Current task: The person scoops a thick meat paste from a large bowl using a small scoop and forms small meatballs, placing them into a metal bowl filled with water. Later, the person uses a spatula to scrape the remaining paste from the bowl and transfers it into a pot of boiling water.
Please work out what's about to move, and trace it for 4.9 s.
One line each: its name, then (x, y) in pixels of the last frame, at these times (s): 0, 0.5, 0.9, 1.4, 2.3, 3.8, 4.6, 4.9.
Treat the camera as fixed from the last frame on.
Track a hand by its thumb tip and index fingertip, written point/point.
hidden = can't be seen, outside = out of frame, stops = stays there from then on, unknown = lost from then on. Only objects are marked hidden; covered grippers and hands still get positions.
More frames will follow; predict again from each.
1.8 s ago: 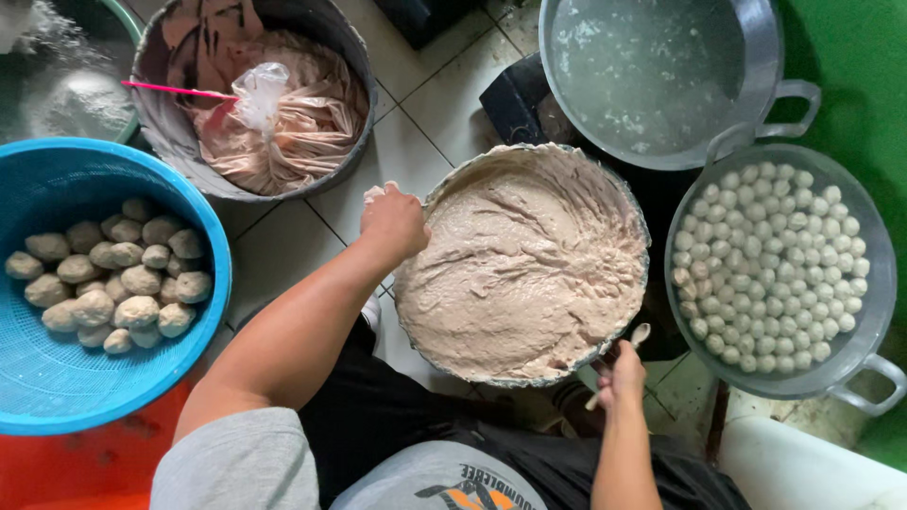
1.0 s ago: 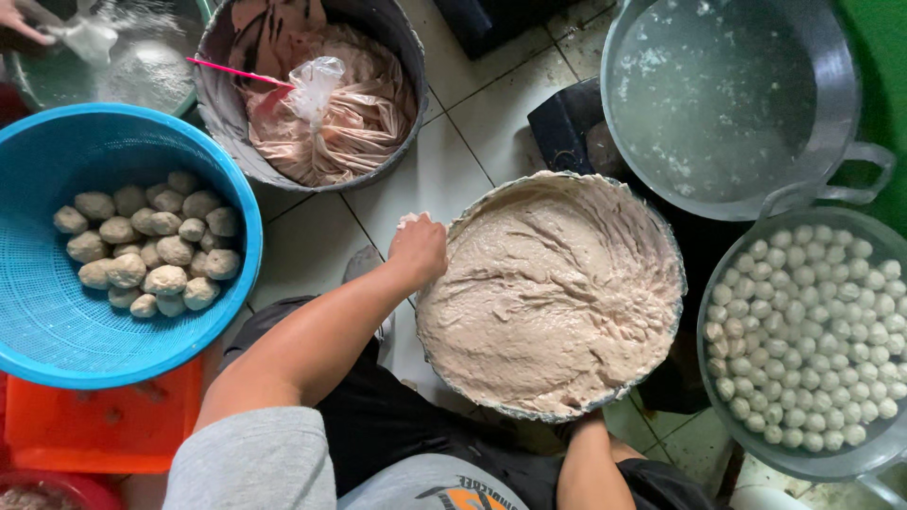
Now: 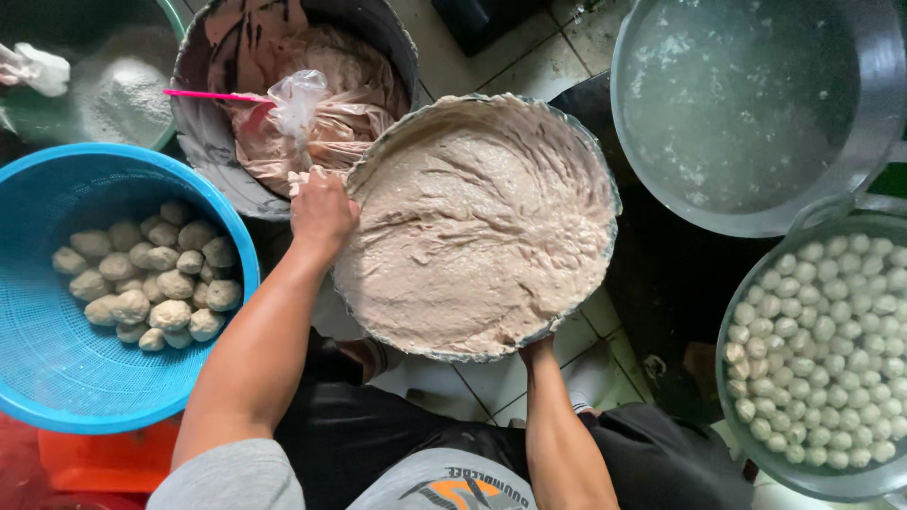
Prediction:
large bucket of pink meat paste: (476, 228) (452, 193) (438, 133) (430, 165) stops
small metal spoon: hidden hidden (647, 318) outside hidden hidden hidden hidden
left hand: (352, 201)/(337, 190) (348, 179)/(330, 172) (382, 136)/(348, 116) (443, 144)/(428, 122) (467, 175)/(460, 151) (464, 175)/(461, 153) (458, 198)/(454, 171) (447, 211)/(441, 186)
right hand: (542, 288)/(525, 278) (545, 274)/(527, 270) (630, 318)/(624, 314) outside (624, 481)/(627, 492) (611, 487)/(611, 497) (606, 459)/(595, 460) (593, 479)/(598, 486)

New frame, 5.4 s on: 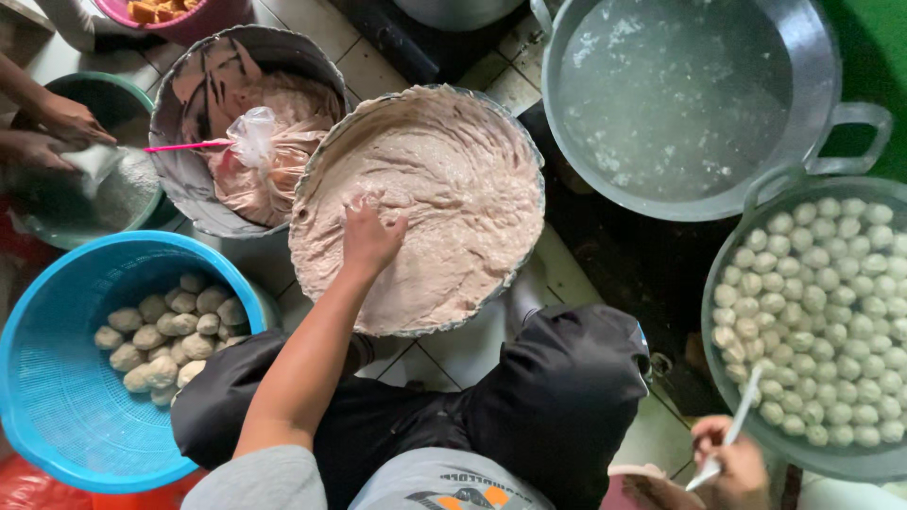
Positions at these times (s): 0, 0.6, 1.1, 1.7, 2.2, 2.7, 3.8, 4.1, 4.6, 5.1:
white plastic scoop with flat handle: (731, 431) (665, 178) (638, 91) (605, 80) (525, 116) (507, 129) (604, 87) (547, 115) (522, 114) (528, 144)
left hand: (404, 220)/(375, 192) (353, 210)/(313, 199) (488, 149)/(471, 149) (491, 122)/(498, 132) (464, 116)/(471, 94) (452, 105)/(464, 87) (507, 134)/(499, 142) (466, 120)/(475, 103) (466, 112)/(478, 88) (464, 92)/(469, 81)
right hand: (695, 436)/(683, 411) (644, 191)/(644, 184) (647, 106)/(653, 96) (609, 94)/(623, 88) (538, 133)/(543, 117) (525, 155)/(521, 129) (621, 100)/(623, 95) (561, 133)/(572, 124) (536, 133)/(537, 116) (536, 161)/(536, 146)

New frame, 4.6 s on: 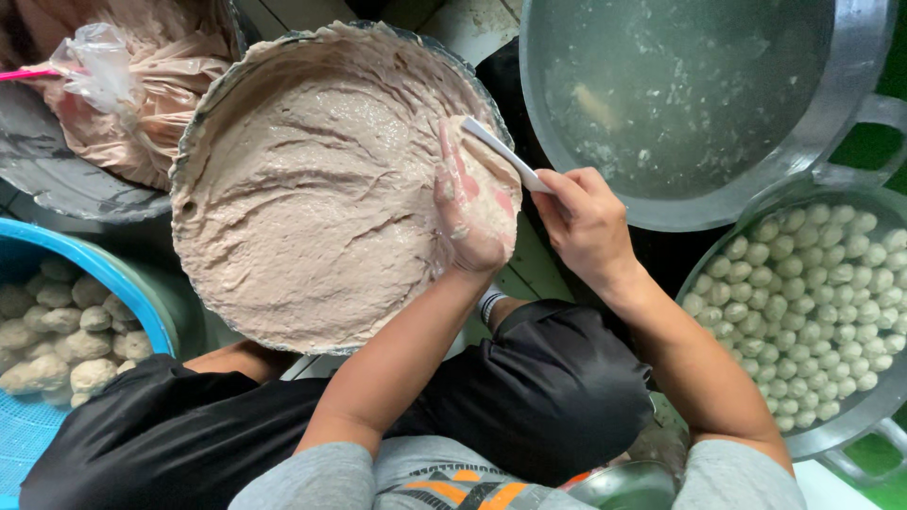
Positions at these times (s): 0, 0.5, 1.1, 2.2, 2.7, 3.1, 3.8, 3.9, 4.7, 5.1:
white plastic scoop with flat handle: (519, 166) (523, 205) (622, 108) (515, 173) (568, 165) (607, 110) (511, 169) (522, 157) (573, 148) (607, 112)
left hand: (441, 172)/(452, 114) (432, 121)/(434, 89) (477, 161)/(461, 183) (434, 155)/(457, 109) (477, 141)/(448, 123) (491, 168)/(480, 169) (435, 160)/(444, 103) (436, 164)/(449, 105) (476, 159)/(450, 143) (488, 172)/(480, 177)
right hand: (538, 195)/(541, 173) (535, 232)/(535, 208) (638, 135)/(646, 132) (531, 209)/(528, 178) (573, 194)/(578, 167) (630, 134)/(631, 130) (531, 197)/(538, 177) (538, 186)/(544, 168) (581, 176)/(587, 152) (624, 136)/(628, 128)

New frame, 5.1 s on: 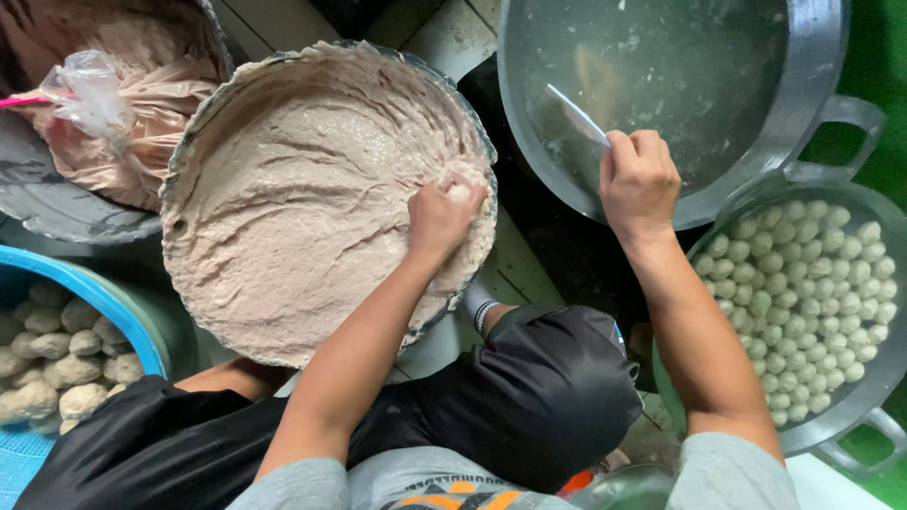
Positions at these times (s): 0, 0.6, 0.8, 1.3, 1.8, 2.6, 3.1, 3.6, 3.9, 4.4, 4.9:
white plastic scoop with flat handle: (590, 123) (506, 173) (505, 168) (508, 213) (582, 115) (507, 166) (486, 197) (555, 169) (585, 122) (581, 129) (501, 165)
left hand: (475, 184)/(468, 188) (430, 177)/(441, 123) (429, 179)/(448, 125) (415, 128)/(419, 96) (471, 184)/(455, 191) (425, 173)/(430, 118) (416, 155)/(420, 118) (447, 157)/(411, 132) (472, 186)/(460, 202) (422, 155)/(461, 135) (426, 181)/(436, 127)
right hand: (608, 146)/(611, 139) (524, 205)/(528, 184) (526, 201)/(524, 175) (516, 242)/(514, 210) (602, 140)/(604, 136) (522, 196)/(530, 176) (506, 237)/(500, 200) (558, 198)/(563, 166) (605, 140)/(607, 136) (597, 165)/(609, 150) (525, 198)/(524, 174)

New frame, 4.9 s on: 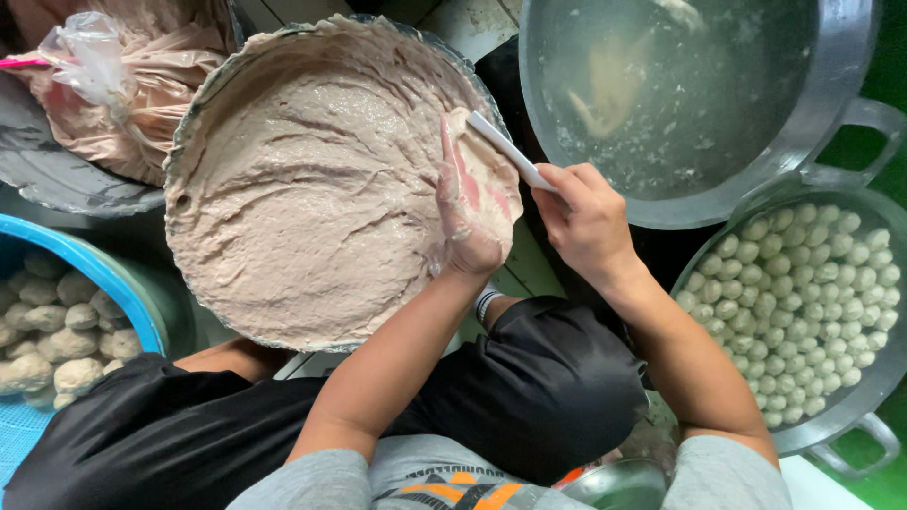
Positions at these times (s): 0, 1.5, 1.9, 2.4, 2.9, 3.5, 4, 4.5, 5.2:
white plastic scoop with flat handle: (517, 157) (592, 117) (523, 158) (497, 190) (597, 131) (589, 122) (521, 156) (510, 210) (607, 109)
left hand: (442, 168)/(452, 115) (437, 146)/(468, 135) (442, 165)/(453, 112) (419, 149)/(434, 115) (475, 190)/(445, 190) (441, 152)/(475, 135) (450, 171)/(458, 114) (420, 136)/(434, 99) (486, 188)/(472, 191)
right hand: (539, 192)/(540, 167) (605, 154)/(615, 139) (537, 191)/(542, 170) (518, 228)/(513, 196) (603, 158)/(608, 134) (603, 154)/(609, 139) (543, 192)/(544, 165) (521, 241)/(518, 205) (627, 137)/(627, 126)

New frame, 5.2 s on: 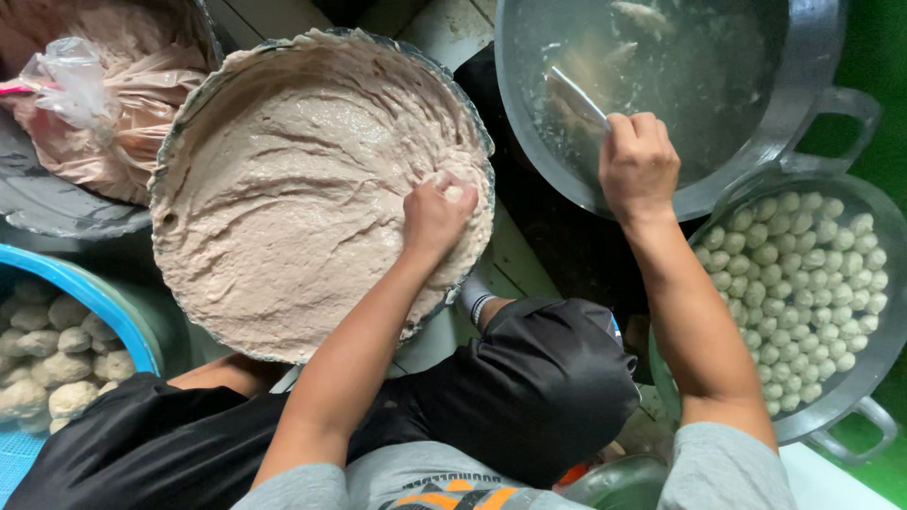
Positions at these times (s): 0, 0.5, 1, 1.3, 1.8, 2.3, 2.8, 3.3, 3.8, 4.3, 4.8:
white plastic scoop with flat handle: (590, 105) (488, 183) (496, 182) (483, 199) (563, 154) (594, 104) (489, 187) (494, 167) (513, 202) (576, 106) (539, 145)
left hand: (471, 188)/(458, 191) (419, 164)/(435, 115) (417, 157)/(447, 112) (400, 140)/(427, 104) (455, 181)/(416, 165) (472, 195)/(456, 209) (408, 164)/(434, 123) (420, 166)/(439, 115) (446, 118)/(416, 92) (468, 188)/(457, 195) (417, 153)/(453, 122)
right hand: (611, 133)/(610, 122) (503, 216)/(506, 190) (510, 216)/(502, 182) (506, 240)/(495, 195) (567, 183)/(571, 148) (619, 132)/(617, 121) (504, 218)/(505, 195) (517, 200)/(507, 169) (520, 230)/(515, 196) (596, 127)/(597, 122) (551, 173)/(562, 153)

